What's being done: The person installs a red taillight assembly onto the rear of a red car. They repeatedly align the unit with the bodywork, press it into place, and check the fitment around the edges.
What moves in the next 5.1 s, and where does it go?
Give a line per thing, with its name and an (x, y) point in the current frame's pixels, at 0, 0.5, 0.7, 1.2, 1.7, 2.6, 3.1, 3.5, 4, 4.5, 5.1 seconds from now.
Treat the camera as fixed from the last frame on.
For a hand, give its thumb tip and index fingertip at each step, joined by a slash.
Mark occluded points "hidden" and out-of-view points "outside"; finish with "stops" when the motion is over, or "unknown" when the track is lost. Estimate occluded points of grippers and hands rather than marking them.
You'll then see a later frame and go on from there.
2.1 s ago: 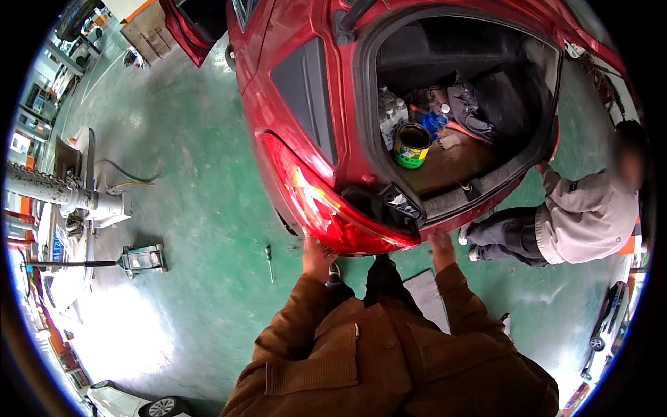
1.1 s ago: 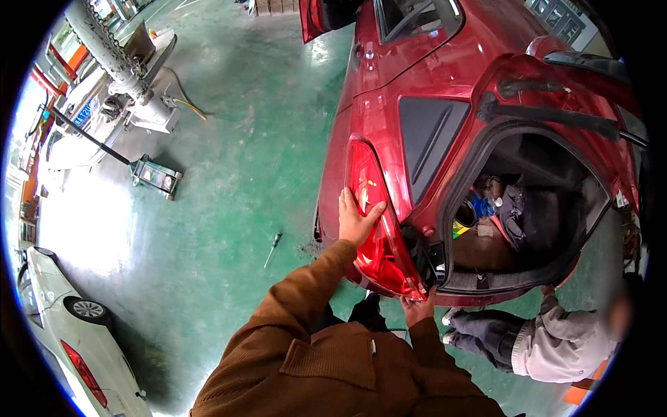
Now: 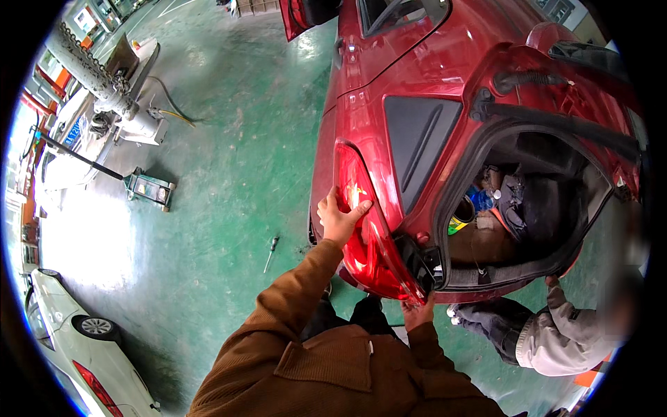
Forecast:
red taillight assembly: (365, 236) (364, 239) (362, 243) (359, 239) (361, 237) (361, 238) (358, 238) (352, 239) (346, 245) (347, 257) (359, 254)
left hand: (369, 206)/(333, 189) (372, 200)/(334, 185) (368, 200)/(330, 181) (370, 200)/(331, 182) (370, 191)/(332, 172) (371, 176)/(332, 158) (371, 180)/(332, 161) (361, 173)/(329, 158) (325, 134)/(323, 147) (330, 131)/(333, 149) (348, 140)/(355, 146)
right hand: (435, 291)/(414, 285) (438, 293)/(418, 288) (430, 296)/(409, 291) (428, 291)/(410, 287) (430, 289)/(408, 284) (433, 287)/(411, 282) (432, 290)/(411, 285) (430, 288)/(409, 284) (416, 286)/(402, 283) (415, 307)/(406, 299) (437, 309)/(423, 296)

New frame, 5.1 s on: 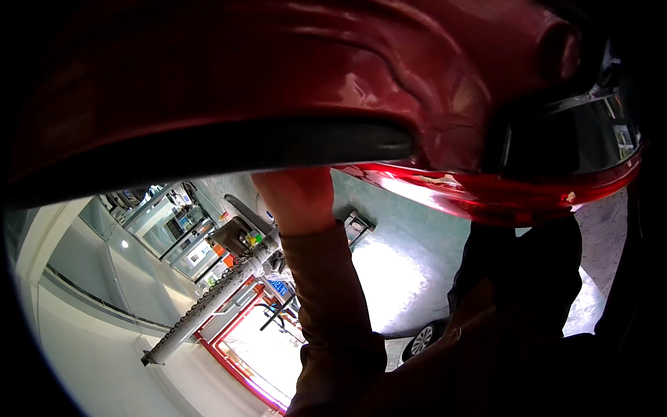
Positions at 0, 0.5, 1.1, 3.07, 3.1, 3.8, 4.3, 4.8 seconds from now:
red taillight assembly: (490, 195) (486, 180) (475, 147) (487, 98) (482, 99) (474, 101) (477, 92) (482, 86)
left hand: (252, 133)/(274, 102) (284, 153)/(298, 110) (316, 134)/(303, 122) (393, 108)/(334, 134) (391, 108)/(333, 134) (309, 81)/(287, 114) (309, 98)/(290, 112) (312, 86)/(289, 109)

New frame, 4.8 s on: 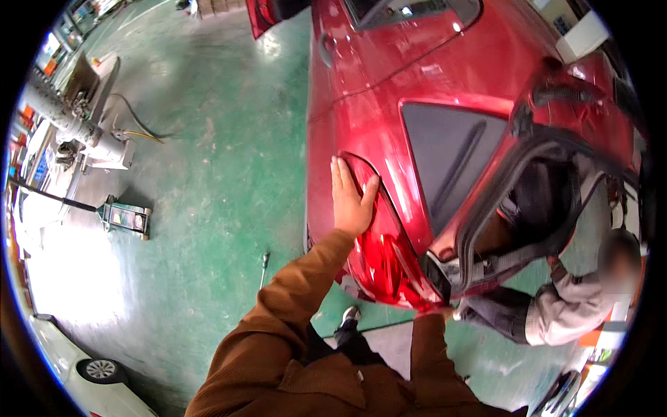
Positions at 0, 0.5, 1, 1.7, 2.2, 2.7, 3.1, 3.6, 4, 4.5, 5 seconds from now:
red taillight assembly: (380, 247) (378, 246) (367, 251) (371, 241) (382, 242) (380, 245) (380, 244) (375, 244) stops
left hand: (372, 179)/(337, 158) (372, 178)/(334, 157) (354, 247)/(330, 233) (355, 280)/(371, 283) (378, 282)/(385, 289) (367, 280)/(374, 282) (367, 285)/(375, 282) (361, 288)/(372, 282) stops
right hand: (452, 304)/(441, 292) (450, 305)/(443, 296) (444, 297)/(450, 290) (420, 278)/(435, 250) (425, 276)/(439, 246) (415, 278)/(434, 245) (418, 281)/(436, 247) (413, 281)/(433, 248) (414, 283)/(434, 249) stops

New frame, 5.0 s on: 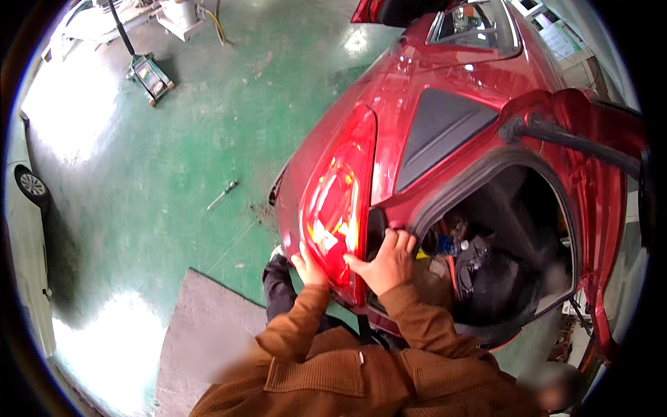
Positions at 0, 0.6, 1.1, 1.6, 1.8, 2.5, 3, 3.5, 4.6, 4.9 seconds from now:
red taillight assembly: (338, 202) (336, 202) (332, 200) (337, 195) (342, 191) (342, 188) (341, 191) (333, 198) (316, 227) (313, 231)
left hand: (299, 244)/(309, 246) (294, 240)/(301, 239) (288, 230)/(305, 240) (291, 188)/(292, 196) (309, 163)/(300, 156) (337, 178)/(316, 162) (320, 161)/(300, 145) (331, 186)/(310, 168) (325, 172)/(318, 152) (313, 164)/(321, 167)
right hand: (352, 256)/(388, 231) (358, 254)/(387, 229) (349, 248)/(381, 237) (351, 252)/(383, 233) (350, 259)/(386, 239) (347, 265)/(383, 242) (346, 265)/(382, 245) (342, 276)/(371, 256) (364, 312)/(380, 299) (355, 336)/(362, 329)

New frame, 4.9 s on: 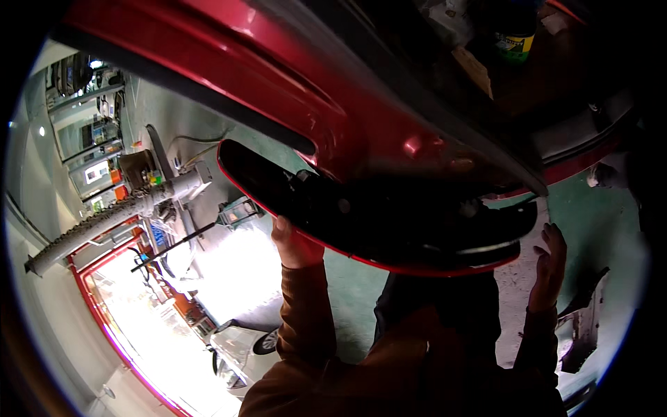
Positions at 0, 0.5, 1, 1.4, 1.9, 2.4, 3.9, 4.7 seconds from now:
red taillight assembly: (370, 231) (368, 225) (364, 222) (365, 228) (362, 220) (359, 202) (373, 194) (374, 155)
left hand: (271, 212)/(298, 176) (277, 202)/(297, 171) (273, 167)/(299, 144) (269, 160)/(293, 141) (267, 152)/(274, 126) (282, 146)/(269, 116) (260, 130)/(287, 105) (337, 146)/(280, 134)
right hand: (545, 255)/(554, 225) (513, 269)/(524, 242) (518, 278)/(523, 253) (506, 281)/(516, 262) (505, 276)/(512, 259) (510, 261)/(513, 246) (511, 241)/(518, 223) (535, 211)/(507, 188)

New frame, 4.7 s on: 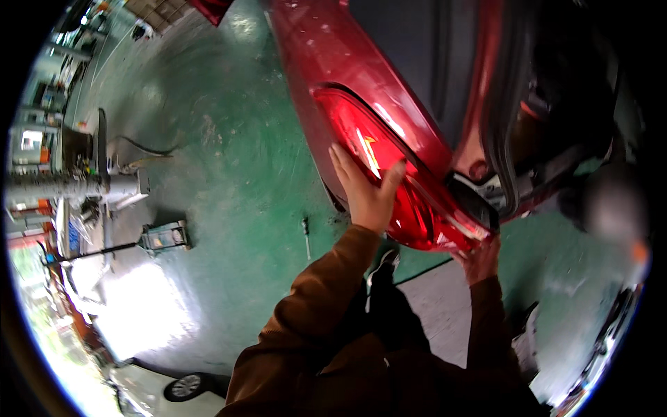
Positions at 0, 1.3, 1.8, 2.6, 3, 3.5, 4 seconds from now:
red taillight assembly: (398, 186) (409, 183) (401, 183) (409, 195) (402, 191) (391, 187) (396, 192)
left hand: (402, 166)/(335, 146) (393, 132)/(327, 119) (396, 127)/(326, 108) (359, 95)/(314, 88) (353, 87)/(307, 82) (350, 90)/(303, 86) (359, 134)/(318, 109)
right hand: (500, 232)/(474, 223) (506, 245)/(497, 235) (510, 255)/(502, 242) (476, 254)/(478, 243) (452, 253)/(454, 243) (466, 270)/(460, 257) (456, 246)/(457, 239)

